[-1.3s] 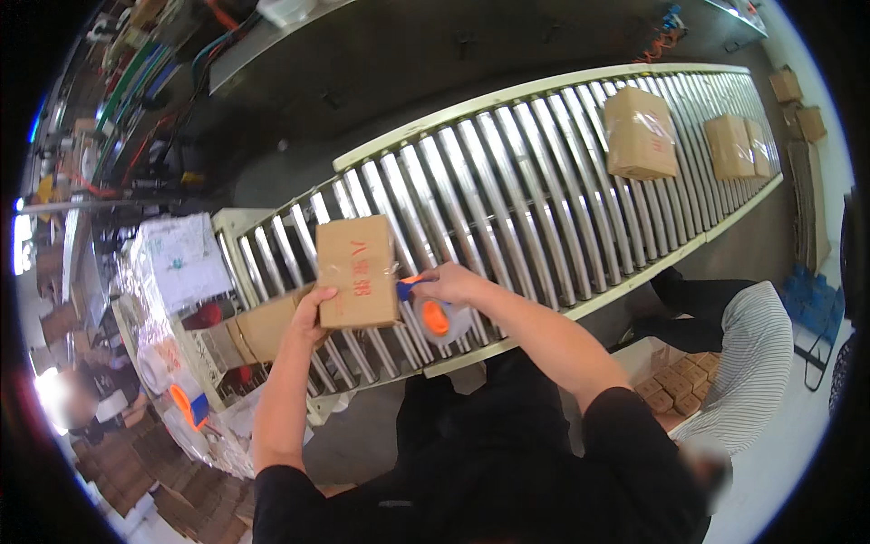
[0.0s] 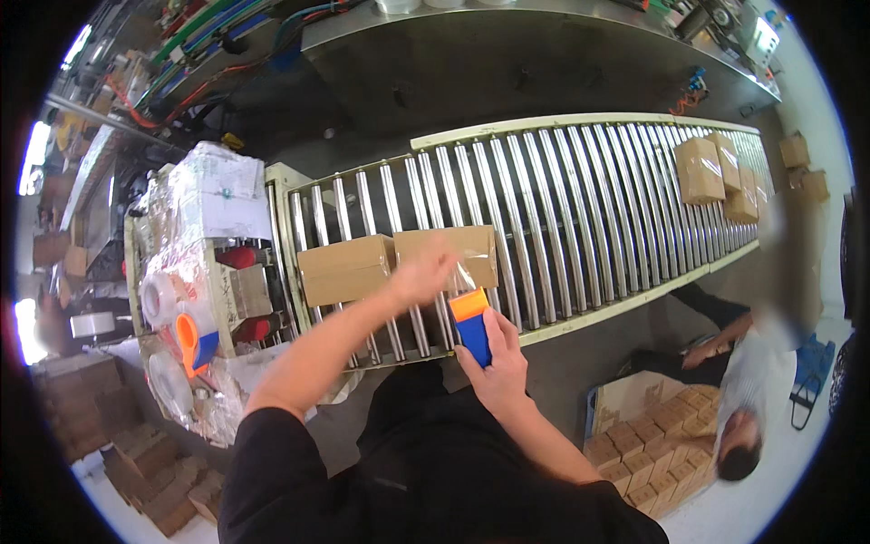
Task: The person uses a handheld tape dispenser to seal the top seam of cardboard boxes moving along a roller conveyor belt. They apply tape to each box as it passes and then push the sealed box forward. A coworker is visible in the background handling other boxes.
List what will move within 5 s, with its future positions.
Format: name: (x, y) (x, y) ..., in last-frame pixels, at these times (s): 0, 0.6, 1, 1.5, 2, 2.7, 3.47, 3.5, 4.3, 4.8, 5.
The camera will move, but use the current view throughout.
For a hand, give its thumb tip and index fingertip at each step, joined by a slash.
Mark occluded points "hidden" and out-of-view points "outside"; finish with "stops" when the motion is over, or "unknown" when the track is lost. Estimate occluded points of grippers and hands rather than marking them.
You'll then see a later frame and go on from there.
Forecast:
blue and orange tape dispenser: (472, 324) (457, 311) (480, 251) (565, 341) (549, 313) (424, 343) (449, 323) (455, 324) (594, 357) (535, 347) (506, 372)
cardboard box with red lettering: (449, 258) (458, 250) (465, 204) (615, 202) (719, 189) stops
cardboard box with red lettering: (347, 269) (347, 269) (347, 269) (347, 269) (347, 269) (347, 269) (403, 238) (405, 237) (600, 212) (681, 190) (681, 190)
cardboard box with red lettering: hidden hidden hidden (291, 284) (291, 284) (291, 284) (291, 284) (291, 284) (291, 284) (294, 285) (308, 269)
left hand: (454, 255)/(450, 260) (427, 293)/(460, 238) (423, 211)/(427, 203) (582, 220)/(554, 195) (529, 280)/(532, 296) (394, 214)/(387, 221) (385, 276)/(396, 205) (384, 268)/(394, 207) (596, 231)/(577, 203) (338, 318)/(316, 274) (311, 299)/(298, 247)
right hand: (460, 351)/(489, 310) (452, 331)/(471, 299) (483, 275)/(489, 249) (567, 325)/(562, 320) (559, 342)/(579, 295) (411, 365)/(438, 326) (442, 344)/(452, 309) (448, 342)/(456, 307) (590, 345)/(591, 330) (532, 353)/(541, 315) (499, 381)/(517, 336)

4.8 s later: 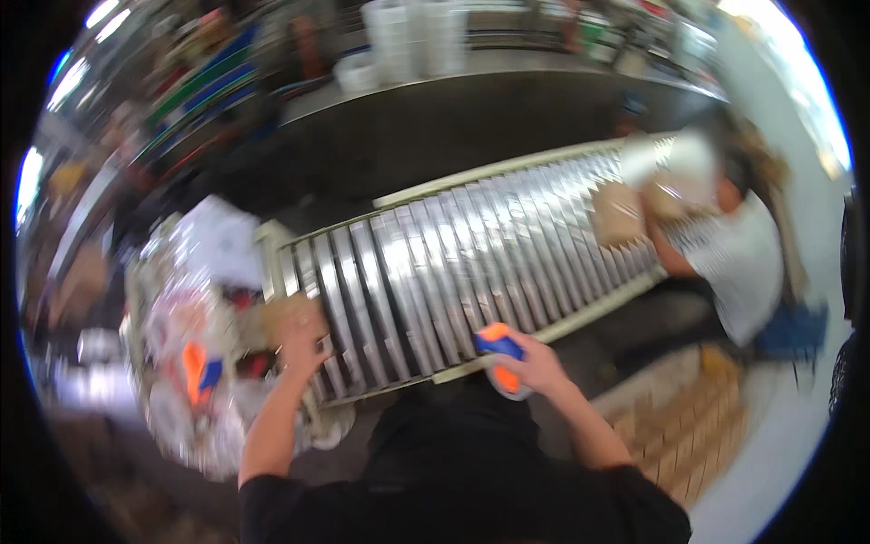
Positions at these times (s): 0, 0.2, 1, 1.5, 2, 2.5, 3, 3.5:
blue and orange tape dispenser: (502, 356) (477, 376) (466, 334) (543, 293) (561, 302) (573, 277) (516, 271) (612, 258)
cardboard box with red lettering: (292, 321) (303, 311) (494, 270) (494, 270) (506, 264) (485, 255) (465, 250) (471, 236)
left hand: (332, 349)/(312, 310) (307, 335)/(296, 287) (457, 301)/(459, 316) (474, 234)/(464, 239) (518, 280)/(525, 227) (487, 245)/(473, 225) (506, 267)/(480, 219) (542, 240)/(533, 209)
right hand: (500, 360)/(505, 329) (471, 382)/(484, 346) (459, 358)/(479, 317) (548, 313)/(555, 287) (558, 318)/(562, 290) (572, 294)/(571, 266) (521, 285)/(520, 269) (616, 248)/(611, 242)

